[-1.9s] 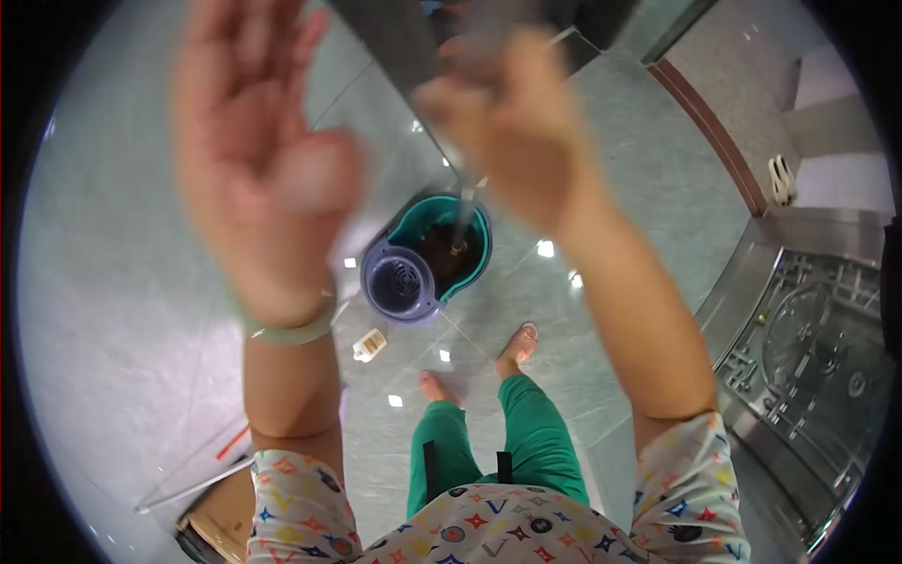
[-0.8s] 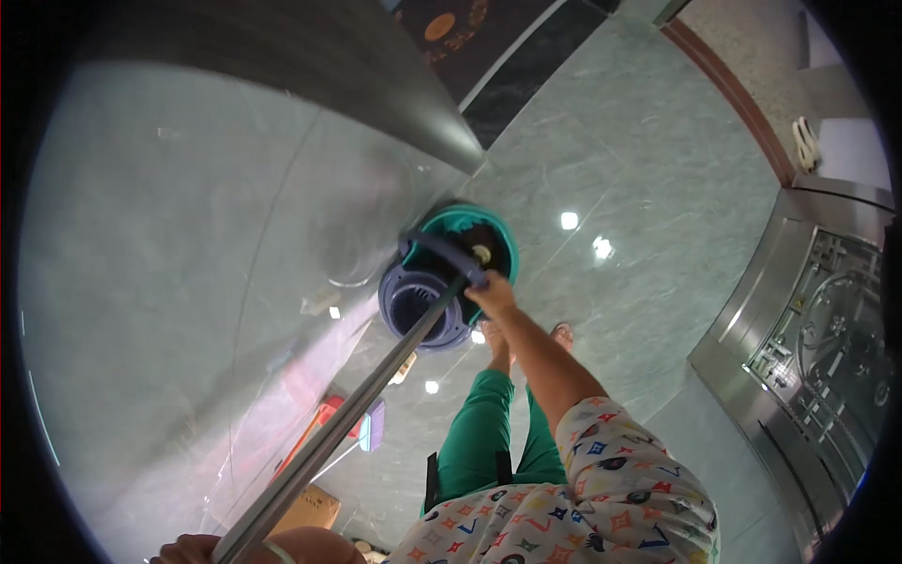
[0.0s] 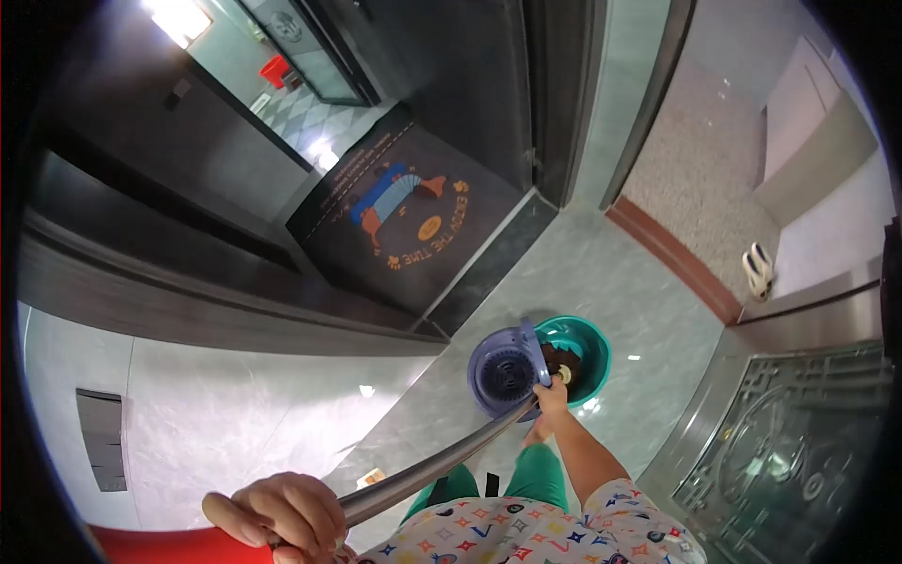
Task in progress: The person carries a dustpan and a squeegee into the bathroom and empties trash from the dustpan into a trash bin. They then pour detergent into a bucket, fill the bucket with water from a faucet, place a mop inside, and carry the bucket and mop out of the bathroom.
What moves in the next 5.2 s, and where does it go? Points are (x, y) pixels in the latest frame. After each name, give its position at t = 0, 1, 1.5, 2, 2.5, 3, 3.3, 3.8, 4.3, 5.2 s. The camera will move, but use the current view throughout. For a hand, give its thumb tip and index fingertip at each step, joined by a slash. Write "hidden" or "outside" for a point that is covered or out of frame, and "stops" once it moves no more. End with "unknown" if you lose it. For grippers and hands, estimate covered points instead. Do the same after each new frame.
teal and purple mop bucket: (538, 365) (465, 200) (426, 184) (278, 213) (229, 210) (215, 199) (218, 212) (241, 219) (258, 209) (229, 155)
mop with steel pole and red grip: (430, 470) (327, 8) (283, 30) (102, 191) (56, 169) hidden hidden (102, 187) (115, 187) (191, 132)
left hand: (295, 556)/(258, 531) (254, 8)/(215, 10) (209, 23)/(179, 36) (66, 215)/(63, 215) unknown
right hand: (535, 386)/(541, 381) (469, 213)/(473, 215) (429, 193)/(434, 195) (294, 216)/(300, 215) (246, 214)/(253, 214) (234, 204)/(241, 203) (233, 213)/(244, 215) (249, 219)/(264, 219) (267, 212)/(284, 207) (232, 156)/(237, 156)

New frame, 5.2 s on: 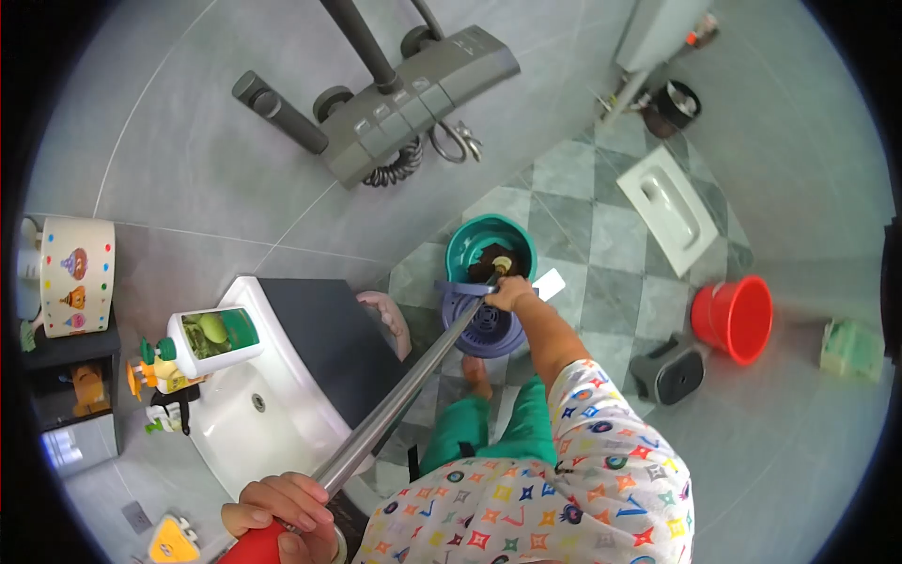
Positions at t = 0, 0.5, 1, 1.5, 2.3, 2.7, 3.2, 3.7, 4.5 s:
teal and purple mop bucket: (489, 283) (510, 220) (505, 253) stops
mop with steel pole and red grip: (392, 406) (530, 196) (535, 158) (521, 228) (574, 299) (657, 512) (729, 482) (742, 498) outside
metal faucet lever: (469, 138) (469, 138) (469, 138) (489, 140) (479, 138) stops
left hand: (291, 543)/(267, 515) (555, 253)/(530, 261) (567, 193)/(546, 199) (551, 293)/(537, 285) (576, 362)/(560, 352) (643, 516)/(637, 513) (718, 490)/(722, 493) (724, 507)/(729, 519) outside
right hand: (487, 300)/(501, 288) (519, 221)/(518, 212) (510, 149)/(514, 150) (493, 128)/(497, 117) (569, 199)/(579, 198) (641, 417)/(642, 410) (726, 368)/(727, 360) (713, 354)/(712, 345) (661, 462)/(665, 454)

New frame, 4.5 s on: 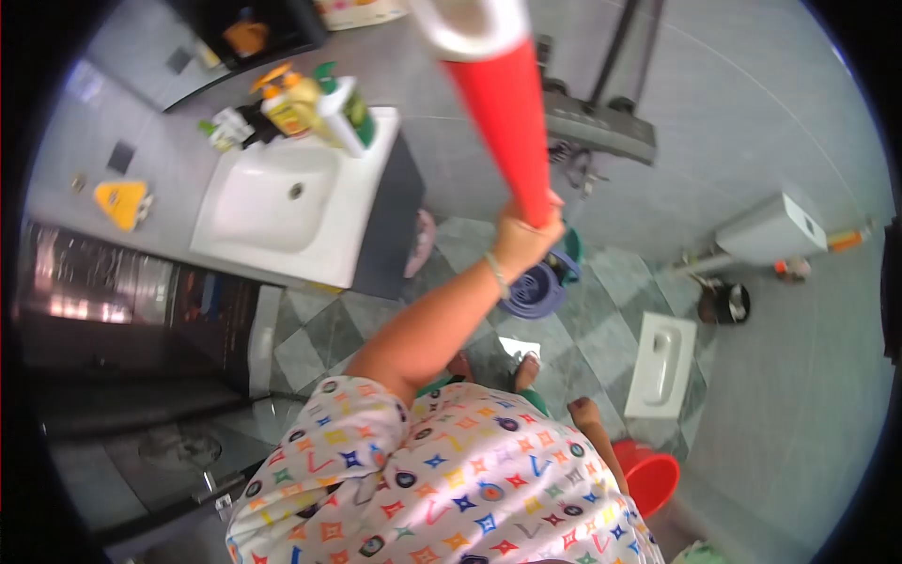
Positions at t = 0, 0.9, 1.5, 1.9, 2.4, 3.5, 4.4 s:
mop with steel pole and red grip: (536, 216) (541, 215) (562, 215) (558, 205) (564, 210) (642, 166) (651, 182)
left hand: (556, 211)/(555, 205) (544, 186)/(541, 177) (557, 181)/(555, 172) (553, 175)/(552, 165) (564, 176)/(562, 169) (624, 152)/(626, 142) (633, 161)/(636, 154)
right hand: (568, 405)/(573, 406) (764, 413)/outside (643, 369)/(524, 411) (583, 411)/(562, 414) (559, 422)/(559, 422) (650, 302)/(651, 307) (636, 337)/(636, 339)

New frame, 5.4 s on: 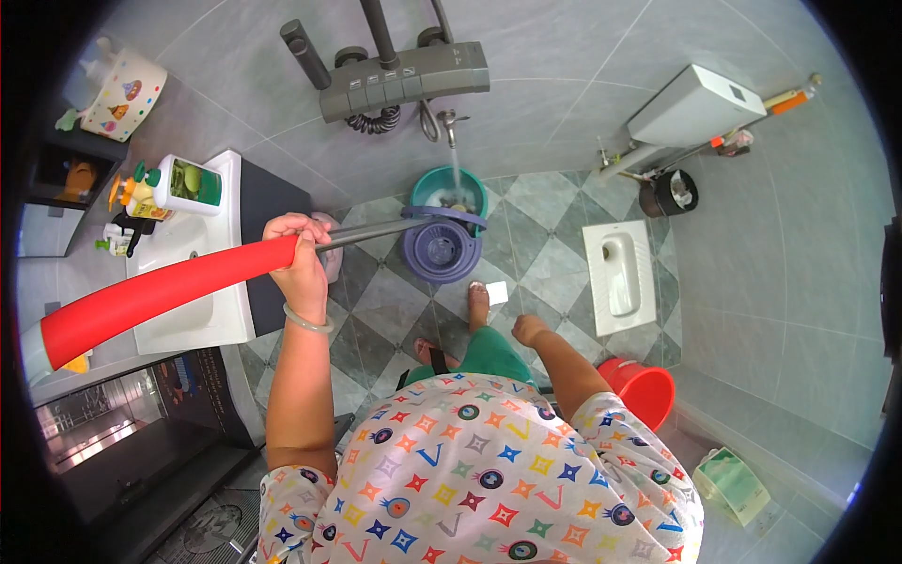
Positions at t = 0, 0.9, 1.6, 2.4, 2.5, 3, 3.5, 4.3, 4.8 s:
mop with steel pole and red grip: (350, 235) (360, 234) (346, 233) (353, 231) (355, 230) (330, 229) (333, 228) (345, 238) (340, 227)
left hand: (311, 230)/(301, 223) (317, 229)/(312, 222) (303, 229)/(297, 222) (312, 226)/(307, 219) (313, 227)/(307, 219) (280, 216)/(272, 206) (285, 217)/(278, 210) (301, 229)/(297, 222) (297, 218)/(292, 211)

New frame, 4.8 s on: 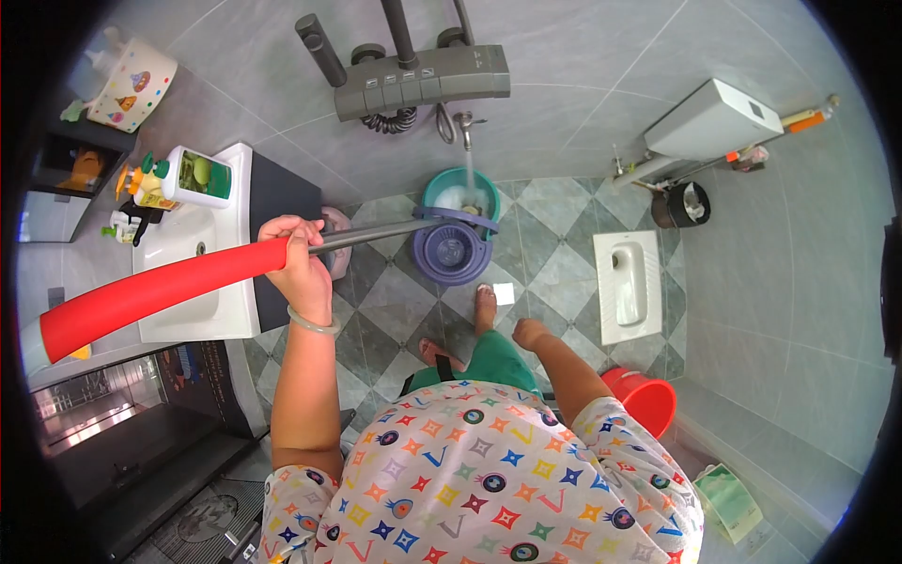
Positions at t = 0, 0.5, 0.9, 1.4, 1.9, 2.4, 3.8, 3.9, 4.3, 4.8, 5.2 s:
mop with steel pole and red grip: (345, 238) (341, 226) (338, 216) (334, 204) (332, 212) (331, 221) (298, 308) (296, 283) (490, 205) (472, 134) (562, 74)
right hand: (516, 334)/(519, 332) (514, 327)/(518, 326) (513, 321)/(517, 322) (511, 313)/(514, 311) (503, 303)/(508, 302) (503, 315)/(507, 313) (504, 445)/(507, 441) (518, 449)/(521, 447) (574, 397)/(577, 397) (579, 339)/(580, 340) (614, 332)/(614, 336)

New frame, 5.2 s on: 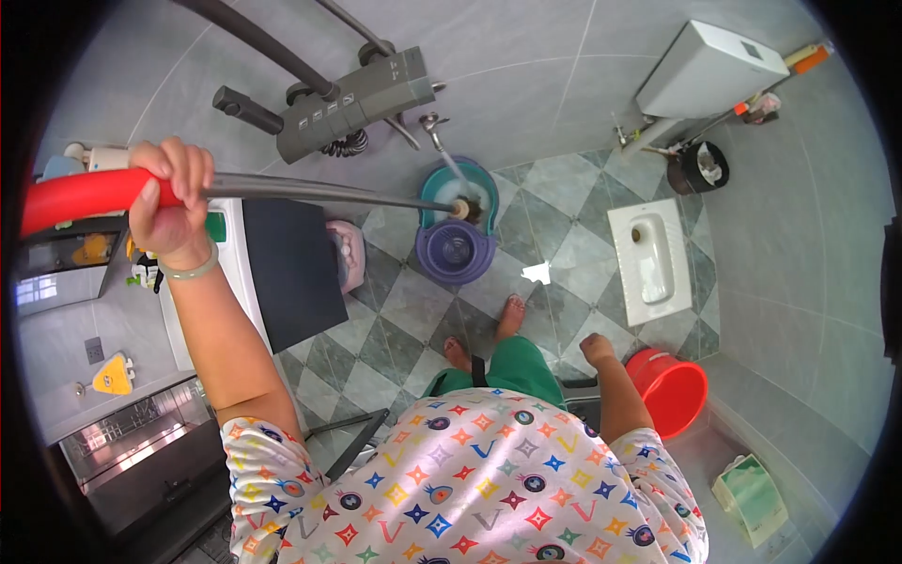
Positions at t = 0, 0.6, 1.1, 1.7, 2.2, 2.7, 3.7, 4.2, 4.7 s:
mop with steel pole and red grip: (261, 186) (283, 175) (347, 204) (202, 165) (347, 174) (352, 182) (268, 276) (244, 240) (235, 267)
metal faucet lever: (440, 120) (440, 120) (440, 120) (440, 120) (440, 120) (440, 120) (440, 120) (436, 139) (428, 148)
left hand: (154, 186)/(168, 174) (193, 142)/(197, 143) (298, 183)/(290, 172) (81, 125)/(86, 129) (277, 134)/(264, 141) (297, 142)/(280, 147) (226, 232)/(220, 235) (220, 226)/(215, 224) (206, 265)/(206, 259)
right hand: (581, 342)/(585, 344) (574, 334)/(576, 335) (567, 339)/(569, 342) (593, 334)/(598, 336) (577, 331)/(579, 332) (573, 337)/(576, 338) (468, 319)/(474, 310) (394, 169)/(392, 150) (375, 191)/(379, 176)

